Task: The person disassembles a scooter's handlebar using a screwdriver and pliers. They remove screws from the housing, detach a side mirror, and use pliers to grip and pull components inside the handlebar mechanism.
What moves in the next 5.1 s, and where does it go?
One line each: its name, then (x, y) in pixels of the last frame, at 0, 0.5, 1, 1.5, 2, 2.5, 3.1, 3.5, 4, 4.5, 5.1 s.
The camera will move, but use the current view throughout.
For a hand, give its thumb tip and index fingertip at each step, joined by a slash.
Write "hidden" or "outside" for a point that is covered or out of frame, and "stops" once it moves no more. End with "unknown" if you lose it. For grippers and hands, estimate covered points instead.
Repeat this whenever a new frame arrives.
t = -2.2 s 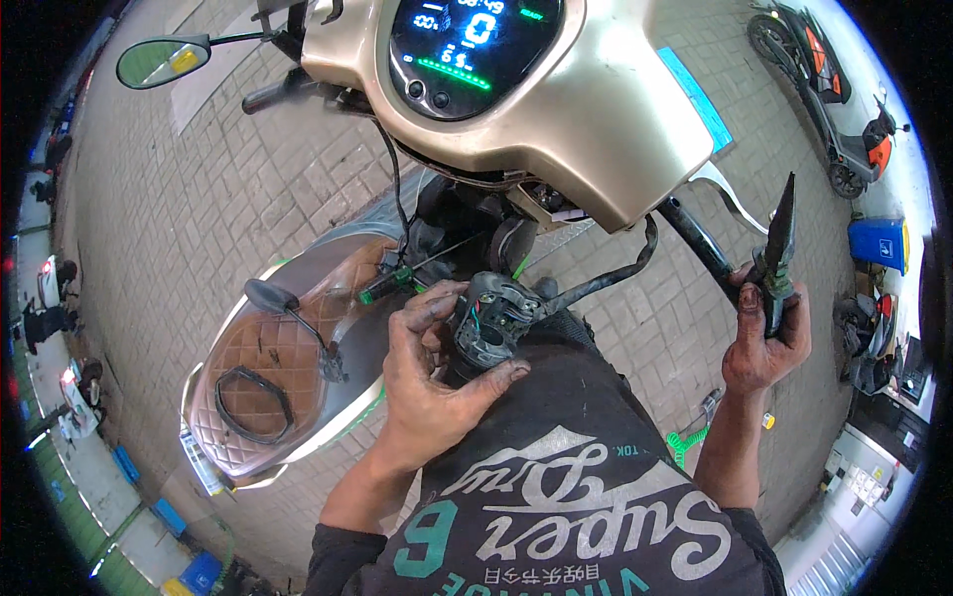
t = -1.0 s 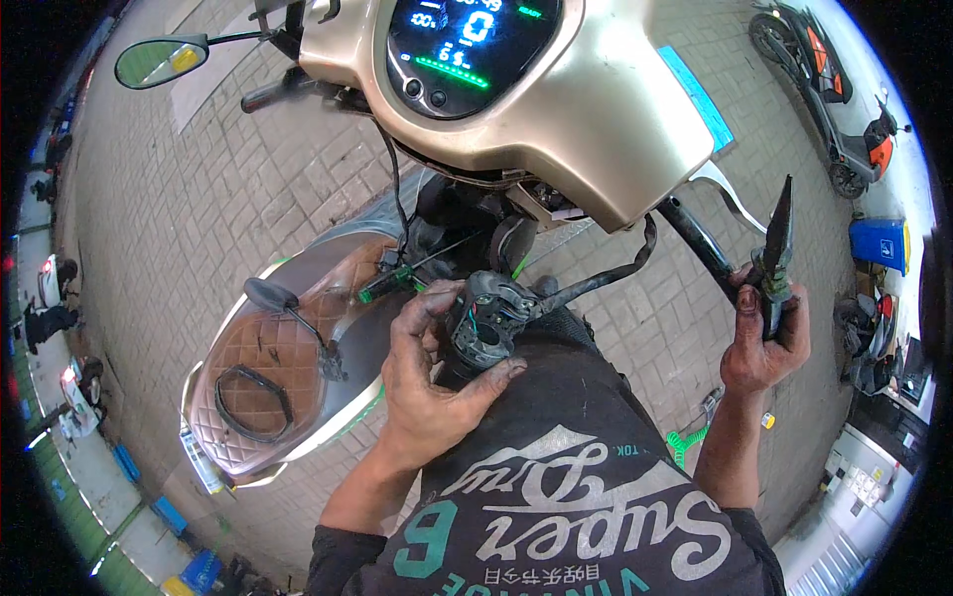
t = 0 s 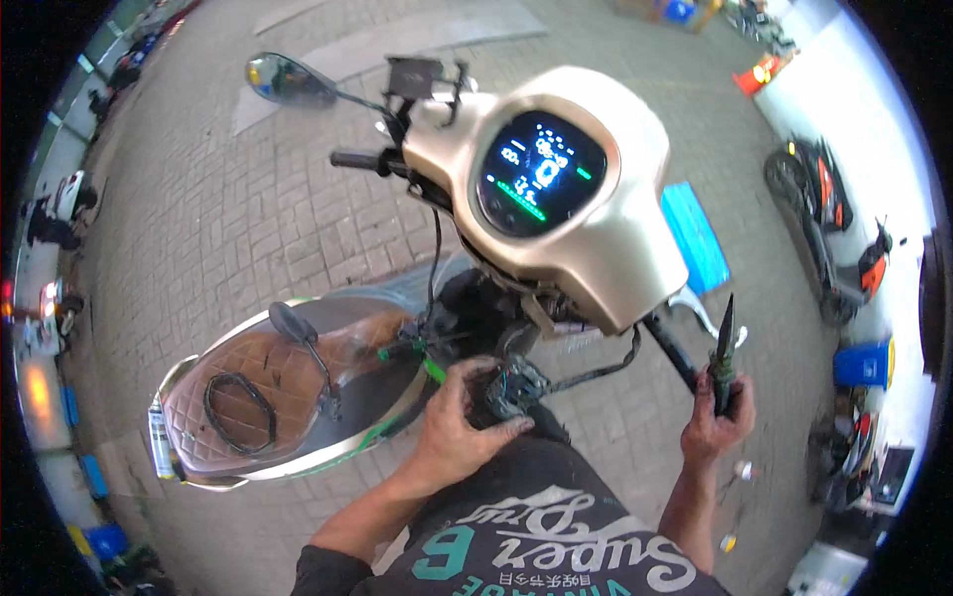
needle-nose pliers with green-black handles: (724, 358) (708, 339) (694, 328) (696, 324) (734, 185) (668, 72) (705, 123) (780, 173) (347, 360) (712, 322) (747, 325)
black handlebar switch housing: (514, 387) (527, 377) (577, 333) (577, 333) (577, 333) (577, 333) (577, 333) (577, 333) (577, 333) (577, 333) hidden
gold handlebar cover with digital display: (558, 194) (558, 194) (558, 194) (555, 175) (559, 178) (562, 183) (526, 252) (576, 219) (436, 287) (441, 306) (441, 309)
gray-black sleeved wiring harness: hidden hidden hidden hidden hidden hidden hidden hidden (526, 246) (526, 246) (535, 263)
left hand: (528, 423)/(494, 363) (545, 420)/(501, 355) (492, 140)/(422, 148) (472, 152)/(458, 169) (470, 164)/(463, 165) (489, 190)/(486, 192) (461, 291)/(447, 257) (464, 206)/(455, 183) (365, 269)/(409, 252) (344, 278)/(375, 261) (498, 244)/(510, 238)
right hand: (707, 377)/(714, 383) (695, 359)/(707, 368) (680, 354)/(694, 370) (685, 346)/(699, 361) (708, 215)/(714, 222) (656, 101)/(661, 108) (684, 167)/(688, 174) (734, 200)/(738, 198) (397, 384)/(391, 361) (657, 358)/(672, 337) (717, 348)/(727, 345)

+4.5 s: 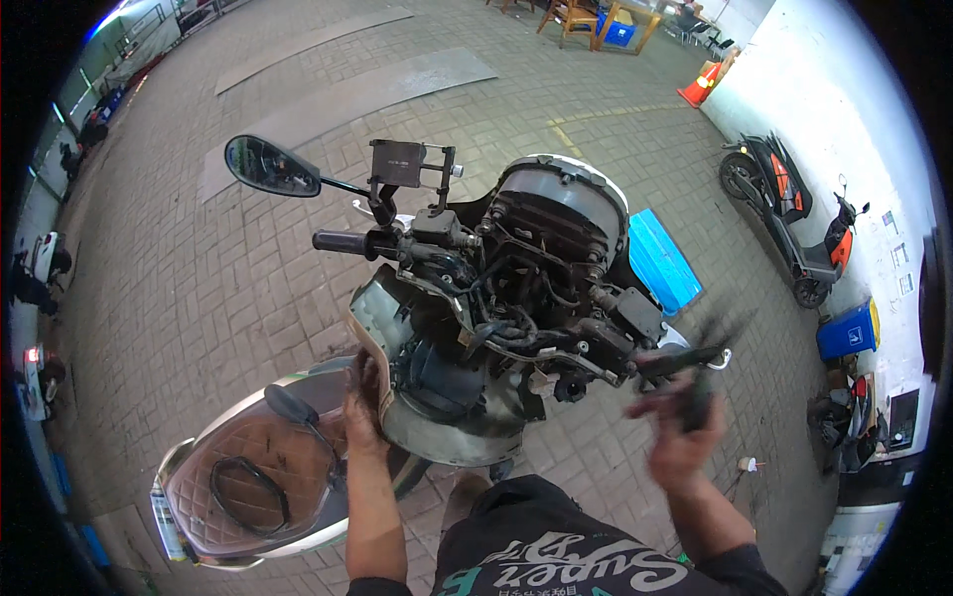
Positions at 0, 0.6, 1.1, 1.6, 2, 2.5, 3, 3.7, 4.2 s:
needle-nose pliers with green-black handles: (700, 365) (730, 352) (743, 353) (754, 342) (757, 337) (752, 334) (749, 334) (751, 327) (750, 325)
gray-black sleeved wiring harness: (515, 316) (526, 331) (512, 316) (520, 304) (530, 304) (530, 305) (531, 306) (520, 301) (509, 294)
left hand: (342, 364)/(368, 342) (489, 316)/(498, 308) (491, 308)/(501, 288) (498, 287)/(507, 278) (501, 288)/(508, 278) (502, 292)/(508, 279) (502, 291)/(511, 281) (502, 305)/(498, 282) (517, 298)/(509, 292)
right hand: (654, 405)/(666, 384) (706, 379)/(714, 374) (719, 375)/(729, 365) (729, 376)/(727, 371) (739, 374)/(739, 367) (736, 370)/(724, 383) (734, 370)/(726, 376) (733, 364)/(733, 360) (734, 365)/(724, 365)

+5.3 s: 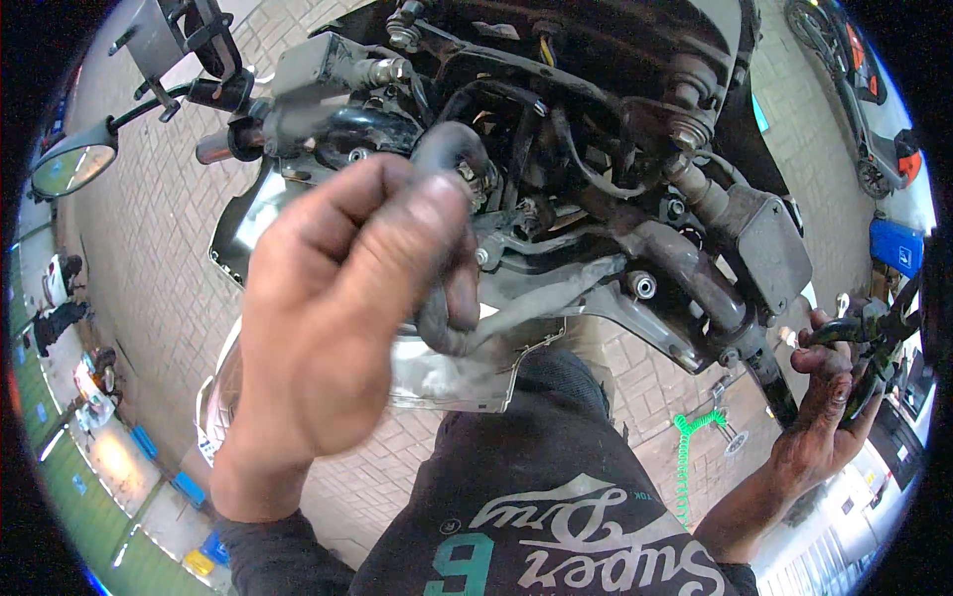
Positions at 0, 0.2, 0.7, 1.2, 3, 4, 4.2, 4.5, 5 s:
gray-black sleeved wiring harness: (439, 164) (413, 186) (379, 232) (470, 233) (468, 172) (398, 195) (402, 195) (427, 198) (440, 193)
left hand: (460, 213)/(456, 252) (376, 207)/(420, 242) (401, 278)/(366, 198) (382, 200)/(420, 119) (514, 126)/(503, 112) (359, 173)/(407, 121) (357, 168)/(403, 123) (387, 211)/(415, 120) (411, 193)/(401, 149)
right hand: (848, 381)/(856, 330) (847, 385)/(860, 329) (842, 380)/(840, 340) (845, 383)/(827, 348) (841, 385)/(829, 343) (841, 378)/(820, 351) (844, 375)/(821, 351) (842, 375)/(833, 348) (845, 380)/(848, 356)

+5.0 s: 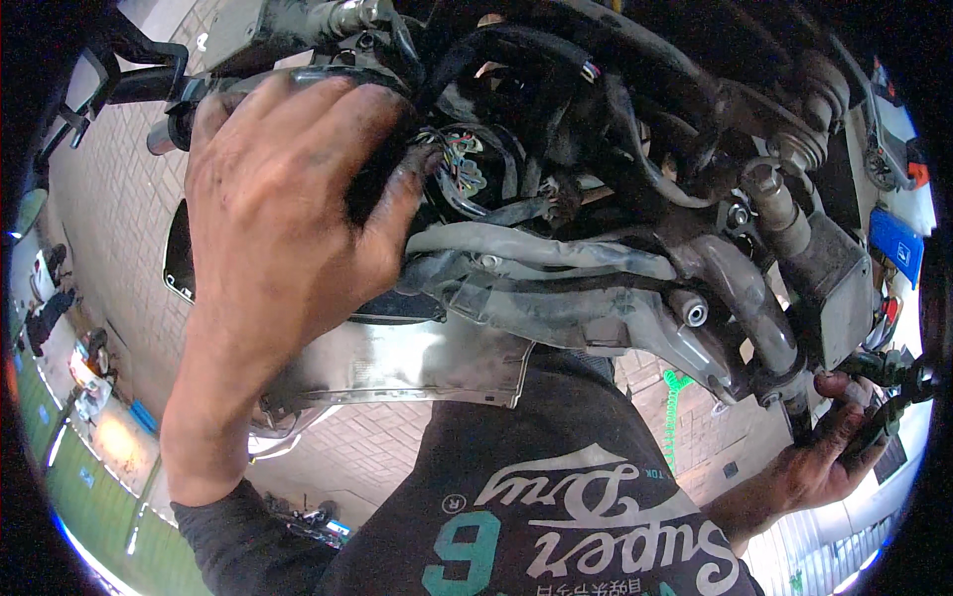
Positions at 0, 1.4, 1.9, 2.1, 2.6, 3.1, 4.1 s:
needle-nose pliers with green-black handles: (911, 380) (898, 389) (876, 403) (880, 408) (886, 419) (878, 409) (889, 400)
gray-black sleeved wiring harness: (435, 164) (475, 175) (510, 174) (509, 171) (507, 151) (512, 154) (521, 159)
left hand: (396, 163)/(381, 106) (422, 189)/(440, 141) (455, 181)/(476, 135) (456, 181)/(476, 133) (469, 185)/(468, 134) (467, 232)/(489, 185) (436, 216)/(469, 158)
right hand: (855, 411)/(861, 384) (850, 414)/(864, 400) (835, 426)/(860, 413) (831, 428)/(852, 410) (844, 430)/(863, 419) (833, 421)/(847, 410) (844, 418)/(862, 405)

